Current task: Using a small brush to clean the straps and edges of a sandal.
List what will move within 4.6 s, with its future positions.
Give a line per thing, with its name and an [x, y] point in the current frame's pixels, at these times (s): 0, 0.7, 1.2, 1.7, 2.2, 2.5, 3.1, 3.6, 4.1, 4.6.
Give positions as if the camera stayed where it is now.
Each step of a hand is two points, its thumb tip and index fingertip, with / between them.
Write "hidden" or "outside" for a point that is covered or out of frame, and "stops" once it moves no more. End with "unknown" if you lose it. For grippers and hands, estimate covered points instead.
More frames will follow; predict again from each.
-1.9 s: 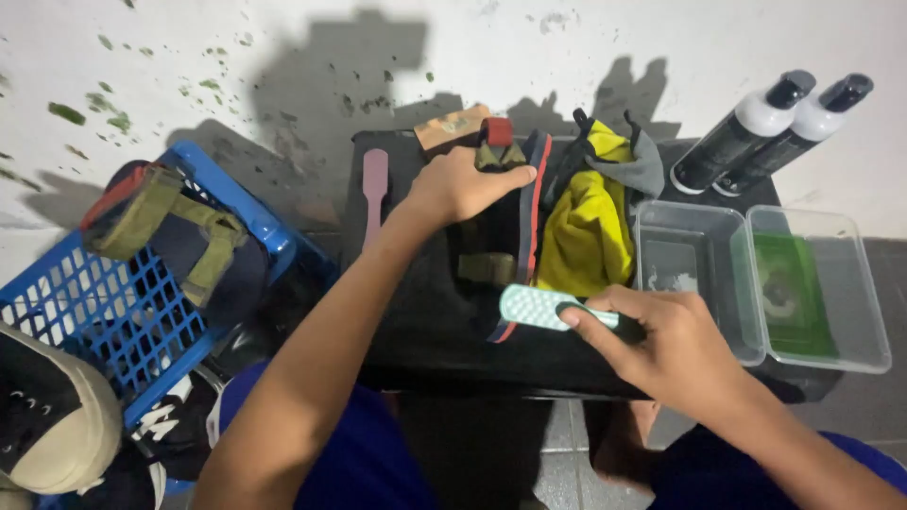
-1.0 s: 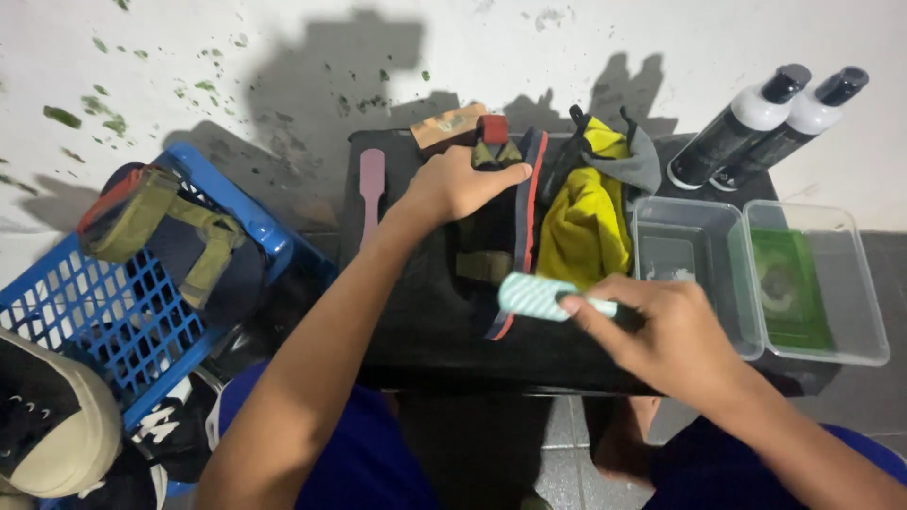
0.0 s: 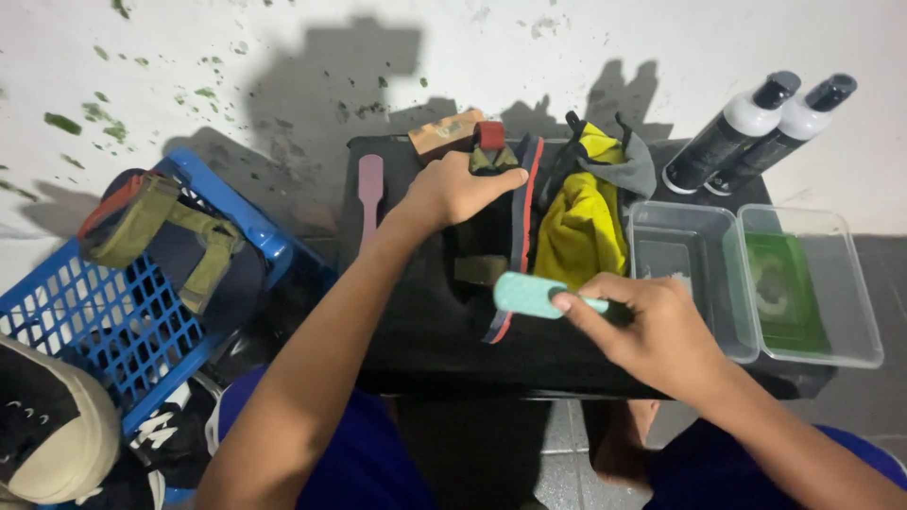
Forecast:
olive-strapped sandal with red and navy sole: [505, 235] [506, 236] [505, 236] [505, 235] [506, 237] [506, 235] [505, 237] [506, 239] [506, 266] [501, 265]
small mint-green brush: [551, 299] [572, 278] [549, 317] [566, 271] [560, 297] [567, 274] [560, 290] [561, 296] [546, 326] [565, 282]
left hand: [540, 179]/[481, 177] [547, 182]/[489, 180] [543, 182]/[486, 182] [539, 175]/[479, 176] [542, 181]/[479, 181] [542, 178]/[479, 178] [539, 180]/[484, 180] [544, 187]/[479, 181] [504, 195]/[501, 177] [508, 203]/[493, 187]
right hand: [569, 298]/[579, 319] [582, 286]/[596, 313] [557, 316]/[577, 339] [575, 273]/[588, 304] [572, 305]/[585, 327] [576, 291]/[585, 311] [568, 286]/[588, 316] [569, 304]/[583, 324] [554, 326]/[580, 353] [574, 291]/[598, 323]

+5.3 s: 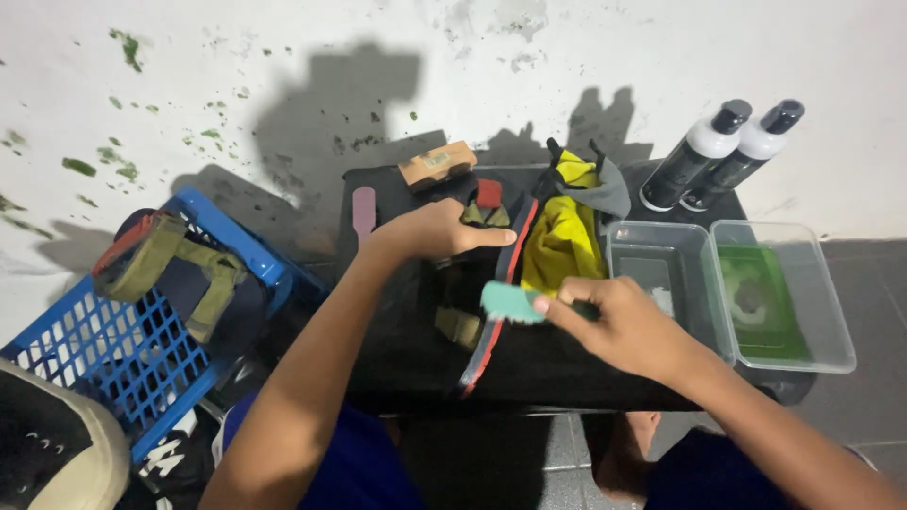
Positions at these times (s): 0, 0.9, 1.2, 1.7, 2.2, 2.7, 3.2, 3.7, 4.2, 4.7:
olive-strapped sandal with red and navy sole: [485, 285] [488, 269] [486, 270] [487, 279] [471, 269] [470, 230] [475, 234] stops
small mint-green brush: [536, 306] [521, 296] [527, 288] [537, 288] [538, 265] [526, 233] [520, 245] [523, 240] [523, 240] [539, 219]
left hand: [508, 231]/[473, 216] [514, 221]/[464, 184] [512, 225]/[468, 186] [510, 229]/[473, 193] [500, 222]/[474, 186] [483, 184]/[458, 147] [492, 185]/[462, 144] stops
right hand: [542, 305]/[578, 330] [524, 286]/[564, 309] [530, 288]/[560, 311] [537, 291]/[561, 315] [551, 275]/[562, 248] [534, 250]/[532, 232] [540, 261]/[524, 237] [539, 253]/[521, 229] [533, 245]/[519, 223] [557, 226]/[544, 210]

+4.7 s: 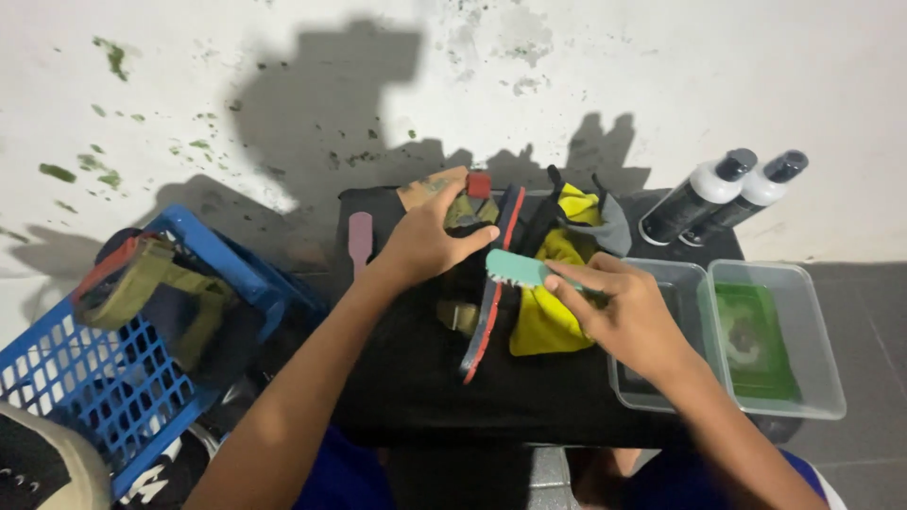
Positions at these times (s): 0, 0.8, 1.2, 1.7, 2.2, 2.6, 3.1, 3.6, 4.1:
small mint-green brush: [541, 273] [521, 317] [533, 281] [527, 307] [540, 267] [533, 270] [531, 287] [539, 263] [526, 287]
left hand: [499, 236]/[462, 184] [503, 233]/[462, 182] [500, 234]/[461, 184] [499, 233]/[462, 183] [495, 234]/[462, 186] [496, 237]/[463, 185] [496, 238]/[463, 186] [508, 256]/[482, 198] [498, 246]/[471, 195]
right hand: [560, 281]/[547, 265] [534, 321]/[521, 300] [543, 295]/[529, 273] [539, 312]/[522, 289] [553, 273]/[543, 261] [539, 277]/[530, 258] [544, 301]/[527, 276] [554, 277]/[544, 258] [537, 300]/[519, 277]

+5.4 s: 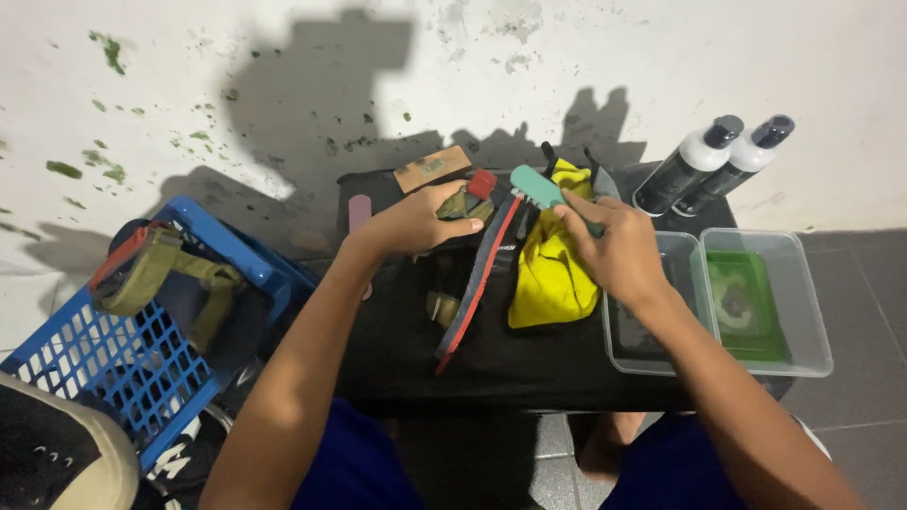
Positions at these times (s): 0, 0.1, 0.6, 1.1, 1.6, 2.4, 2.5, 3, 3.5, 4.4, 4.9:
small mint-green brush: [554, 200] [541, 214] [552, 203] [541, 213] [549, 207] [546, 212] [531, 233] [550, 202] [537, 216] [550, 208] [551, 208]
right hand: [561, 213]/[563, 197] [546, 230]/[544, 209] [558, 217]/[559, 201] [548, 227]/[547, 207] [555, 223]/[555, 207] [548, 231]/[548, 211] [531, 244]/[530, 223] [558, 214]/[559, 196] [543, 237]/[541, 215] [554, 225]/[553, 206] [555, 226]/[555, 206]

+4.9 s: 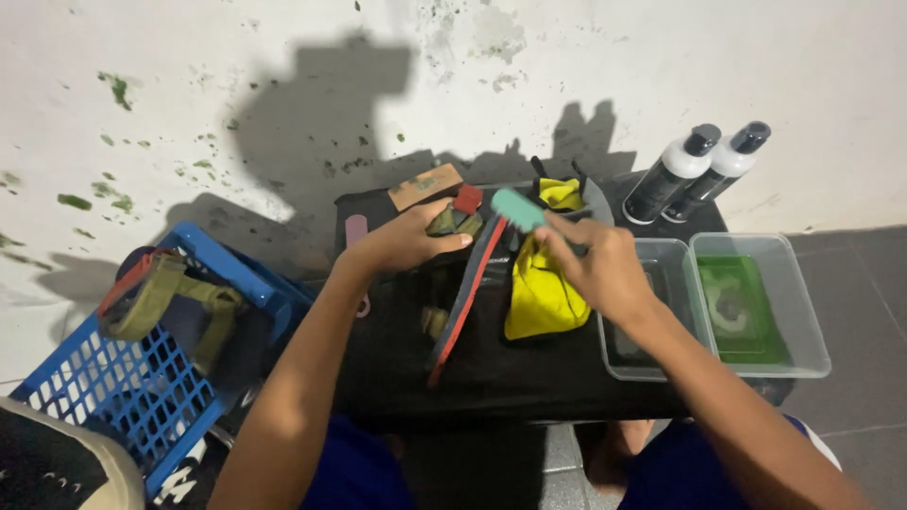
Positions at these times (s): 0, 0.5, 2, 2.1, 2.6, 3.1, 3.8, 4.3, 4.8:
small mint-green brush: [537, 221] [529, 233] [540, 217] [540, 218] [521, 251] [542, 222] [551, 215] [529, 237] [545, 215]
left hand: [474, 238]/[450, 201] [473, 238]/[454, 200] [471, 239]/[450, 200] [470, 238]/[451, 200] [475, 240]/[453, 199] [472, 240]/[455, 202] [468, 242]/[449, 203] [448, 247]/[459, 207] [453, 255]/[469, 223]
right hand: [541, 238]/[541, 219] [535, 247]/[531, 226] [548, 232]/[546, 211] [545, 236]/[543, 215] [528, 263]/[519, 240] [551, 236]/[547, 214] [562, 234]/[555, 212] [544, 261]/[533, 239] [557, 234]/[552, 214]

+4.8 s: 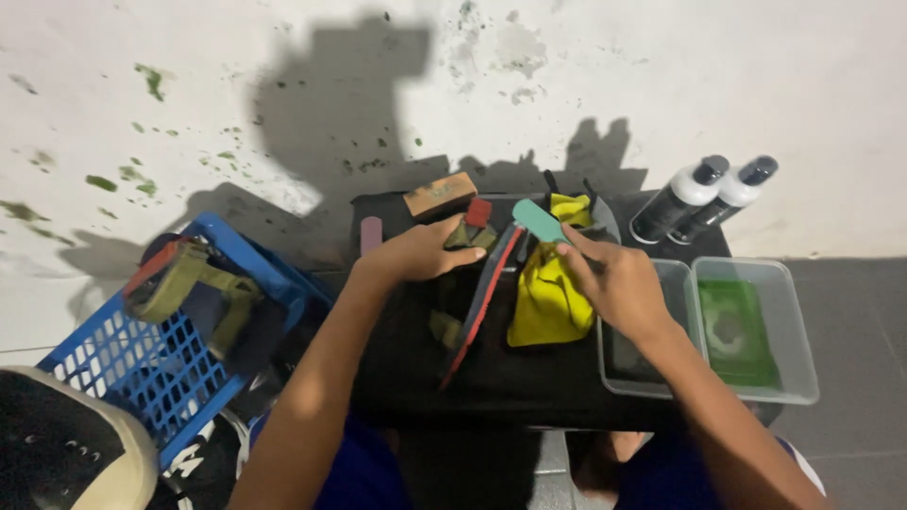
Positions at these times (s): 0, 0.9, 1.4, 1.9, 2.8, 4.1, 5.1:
small mint-green brush: [554, 232] [538, 262] [563, 244] [540, 270] [541, 263] [552, 247] [543, 259]
left hand: [463, 261]/[481, 231] [486, 252]/[464, 214] [486, 256]/[462, 219] [481, 259]/[470, 217] [478, 261]/[465, 217] [487, 253]/[463, 217] [487, 253]/[465, 216]
right hand: [564, 252]/[561, 232] [549, 285]/[540, 257] [570, 266]/[568, 234] [552, 292]/[542, 270] [557, 289]/[541, 267] [562, 267]/[557, 254] [560, 266]/[553, 248]

